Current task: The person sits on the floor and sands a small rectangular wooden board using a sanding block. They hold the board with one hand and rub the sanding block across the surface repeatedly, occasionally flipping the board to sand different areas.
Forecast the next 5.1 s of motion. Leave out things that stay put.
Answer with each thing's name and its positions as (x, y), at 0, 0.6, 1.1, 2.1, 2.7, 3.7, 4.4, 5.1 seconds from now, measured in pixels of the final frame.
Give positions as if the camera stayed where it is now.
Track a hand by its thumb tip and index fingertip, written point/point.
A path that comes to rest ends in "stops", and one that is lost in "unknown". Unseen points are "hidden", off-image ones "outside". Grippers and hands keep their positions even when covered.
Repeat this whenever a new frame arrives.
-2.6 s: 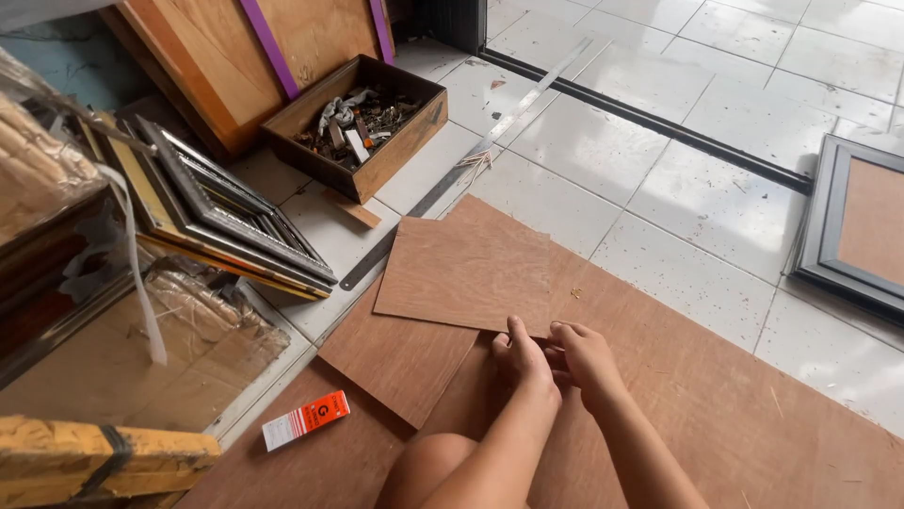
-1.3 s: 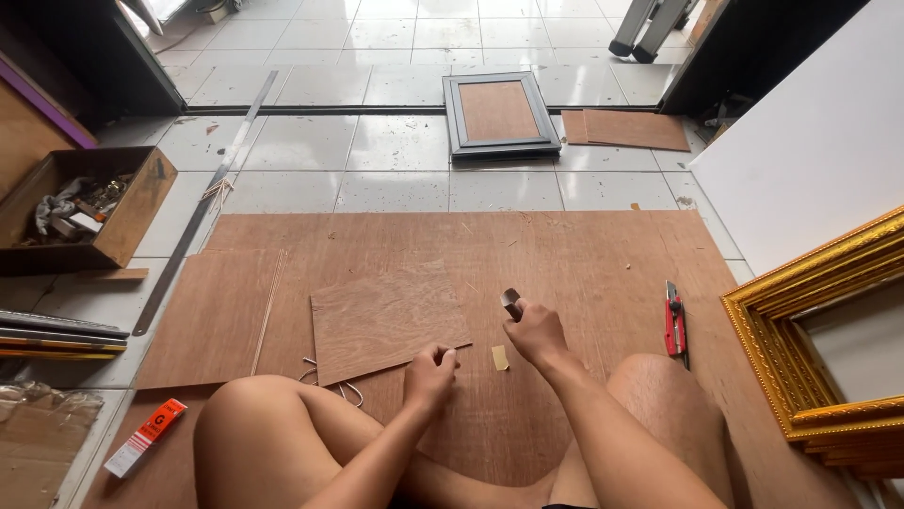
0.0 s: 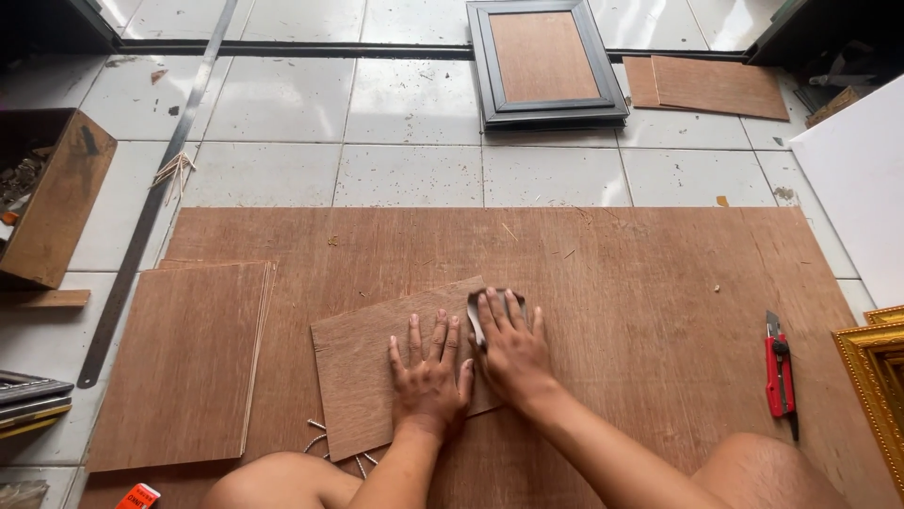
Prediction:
folded brown sandpaper: (493, 314) (492, 317) (512, 361) (555, 473) stops
red utility knife: (778, 370) (778, 370) (778, 370) (778, 370) (749, 341) (520, 360) (522, 365) (533, 394)
left hand: (471, 363)/(456, 319) (470, 368)/(455, 321) (472, 366)/(457, 321) (483, 374)/(458, 322) (496, 377)/(482, 327) (495, 368)/(484, 327) stops
right hand: (476, 333)/(481, 296) (469, 336)/(478, 295) (510, 390)/(497, 343) (684, 330)/(706, 311) (731, 349)/(747, 349) (518, 377)/(530, 380) (525, 386)/(538, 389) (528, 411)/(547, 418)

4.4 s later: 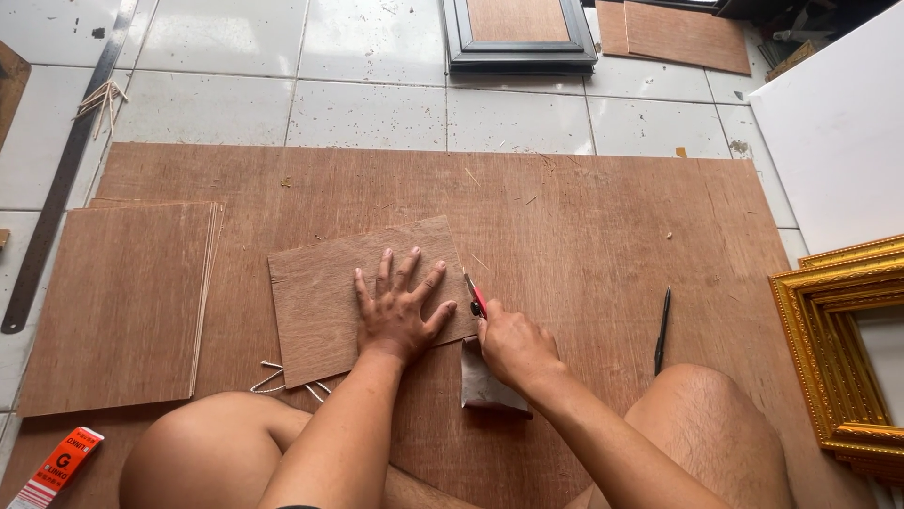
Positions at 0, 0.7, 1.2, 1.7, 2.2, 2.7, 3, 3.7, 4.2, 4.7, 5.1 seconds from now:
small rectangular plywood board: (367, 300) (368, 300) (371, 302) (330, 311) (331, 309) (332, 312) (330, 310) (320, 314) (325, 310) stops
folded brown sandpaper: (490, 382) (490, 382) (490, 382) (449, 342) (414, 267) (411, 260) (415, 277) (378, 224) (375, 207) (377, 208) (418, 299)
red utility knife: (477, 301) (488, 328) (557, 284) stops
left hand: (453, 306)/(442, 269) (452, 307)/(443, 269) (453, 310)/(438, 268) (402, 305)/(393, 270) (392, 302)/(383, 260) (391, 303)/(381, 263) (393, 302)/(383, 262) (388, 297)/(372, 258) stops
right hand: (480, 322)/(494, 326) (482, 344)/(502, 352) (508, 328)/(520, 305) (451, 331)/(446, 297) (389, 305)/(407, 258) (392, 303)/(408, 259) (401, 318)/(414, 273) (368, 262)/(383, 225) (366, 245)/(377, 214) (364, 246)/(377, 212) (420, 355)/(425, 305)

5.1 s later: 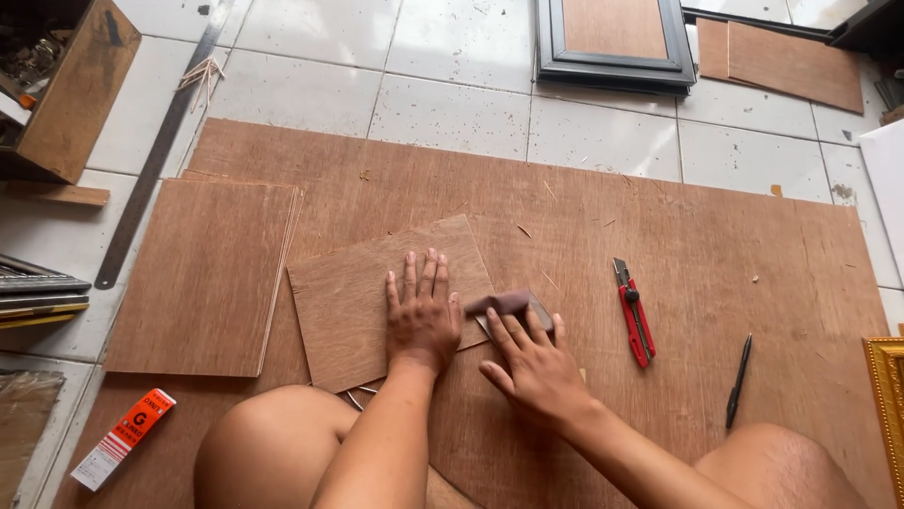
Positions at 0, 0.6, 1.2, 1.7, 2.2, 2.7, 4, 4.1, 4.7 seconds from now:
folded brown sandpaper: (507, 314) (491, 273) (478, 236) (489, 264) (515, 322) (493, 279) (477, 239) (488, 267) (475, 229)
right hand: (482, 365)/(490, 314) (462, 316)/(471, 269) (445, 271)/(458, 231) (459, 302)/(468, 258) (493, 360)/(491, 313) (472, 317)/(473, 276) (453, 279)/(461, 240) (464, 308)/(469, 266) (448, 264)/(455, 228)

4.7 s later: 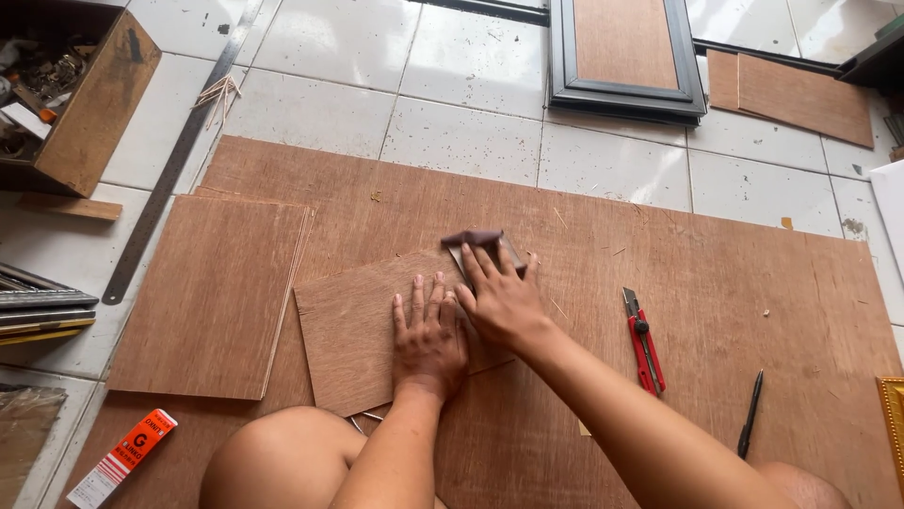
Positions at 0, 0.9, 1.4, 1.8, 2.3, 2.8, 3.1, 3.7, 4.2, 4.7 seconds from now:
folded brown sandpaper: (483, 254) (520, 346) (482, 248) (527, 372) (546, 366) (524, 339) (493, 291) (522, 317) (513, 295) (502, 255)
left hand: (462, 322)/(451, 296) (465, 323)/(451, 296) (461, 322)/(449, 295) (461, 325)/(452, 295) (450, 344)/(433, 306) (458, 345)/(434, 300) stops
right hand: (456, 289)/(463, 251) (496, 395)/(499, 343) (456, 293)/(465, 253) (518, 413)/(516, 382) (547, 393)/(551, 389) (536, 366)/(532, 356) (477, 326)/(483, 295) (506, 352)/(517, 364) (475, 329)/(487, 282) (463, 280)/(477, 239)

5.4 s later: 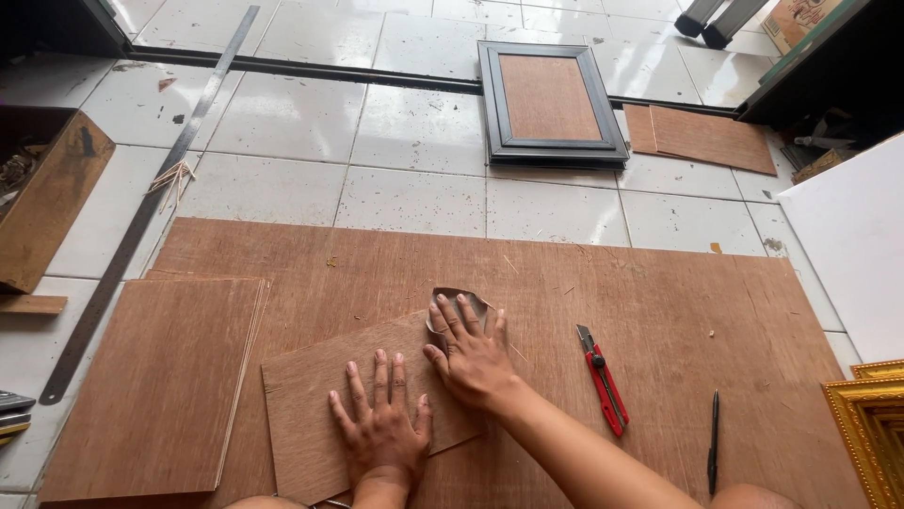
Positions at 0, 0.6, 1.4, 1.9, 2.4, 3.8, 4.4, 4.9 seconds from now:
small rectangular plywood board: (369, 402) (368, 401) (368, 398) (371, 398) (371, 398) (411, 388) (452, 394) (380, 370)
folded brown sandpaper: (458, 314) (454, 315) (465, 329) (452, 310) (471, 347) (551, 437) (591, 395) (555, 395)
left hand: (425, 403)/(397, 357) (425, 402)/(396, 356) (427, 402)/(398, 356) (426, 400)/(398, 355) (429, 403)/(399, 356) (459, 413)/(450, 360) (539, 461)/(515, 398) (414, 412)/(403, 378)
right hand: (426, 344)/(433, 302) (425, 340)/(430, 302) (437, 364)/(439, 320) (423, 336)/(429, 298) (445, 378)/(447, 335) (558, 427)/(566, 475) (588, 418)/(580, 413) (558, 431)/(549, 390)

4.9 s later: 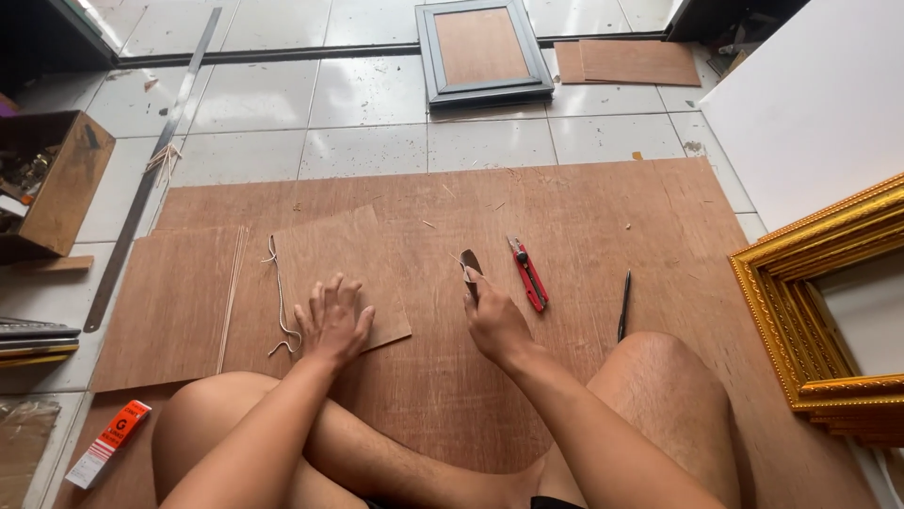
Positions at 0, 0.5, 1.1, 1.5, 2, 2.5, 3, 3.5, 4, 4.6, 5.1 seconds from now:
folded brown sandpaper: (470, 273) (422, 309) (419, 314) (408, 272) (401, 257) (411, 277) (408, 272) (406, 278) (371, 195) (384, 227) (405, 276)
left hand: (371, 311)/(361, 286) (379, 298)/(357, 263) (371, 295)/(355, 260) (369, 298)/(360, 265) (371, 295)/(356, 263) stops
right hand: (472, 298)/(469, 272) (398, 348)/(401, 307) (404, 357)/(396, 312) (385, 309)/(389, 275) (378, 289)/(382, 255) (387, 313)/(392, 276) (384, 306)/(389, 274) (388, 312)/(387, 277) (348, 213)/(355, 191) (364, 251)/(369, 226) (384, 307)/(386, 275)

